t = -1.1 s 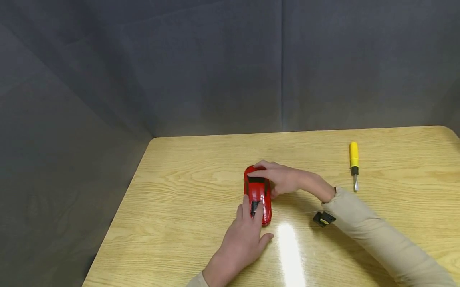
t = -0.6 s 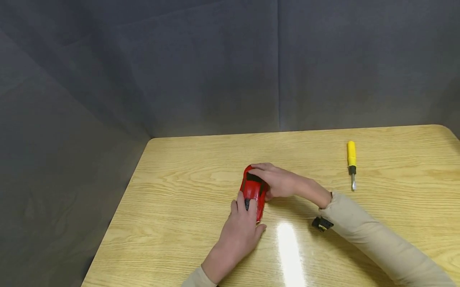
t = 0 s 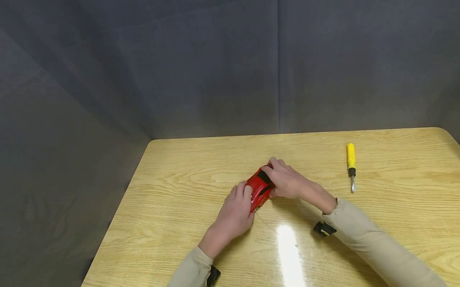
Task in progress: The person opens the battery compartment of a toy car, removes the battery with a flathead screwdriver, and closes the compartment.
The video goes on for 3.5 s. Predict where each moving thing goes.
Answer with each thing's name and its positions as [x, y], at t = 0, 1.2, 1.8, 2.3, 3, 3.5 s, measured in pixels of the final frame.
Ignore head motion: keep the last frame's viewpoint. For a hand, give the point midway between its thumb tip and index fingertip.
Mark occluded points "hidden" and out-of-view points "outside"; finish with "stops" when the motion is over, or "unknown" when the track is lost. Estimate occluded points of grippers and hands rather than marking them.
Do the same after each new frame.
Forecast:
red toy car: [259, 188] [273, 180] [275, 181] [276, 181] [276, 179] [274, 164]
left hand: [250, 197] [256, 185] [259, 186] [259, 187] [261, 179] [257, 157]
right hand: [265, 181] [285, 178] [285, 178] [284, 180] [285, 175] [288, 154]

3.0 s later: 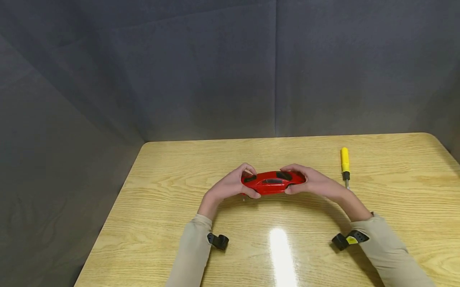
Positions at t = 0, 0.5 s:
red toy car: [272, 183] [271, 168]
left hand: [258, 182] [254, 160]
right hand: [281, 178] [284, 157]

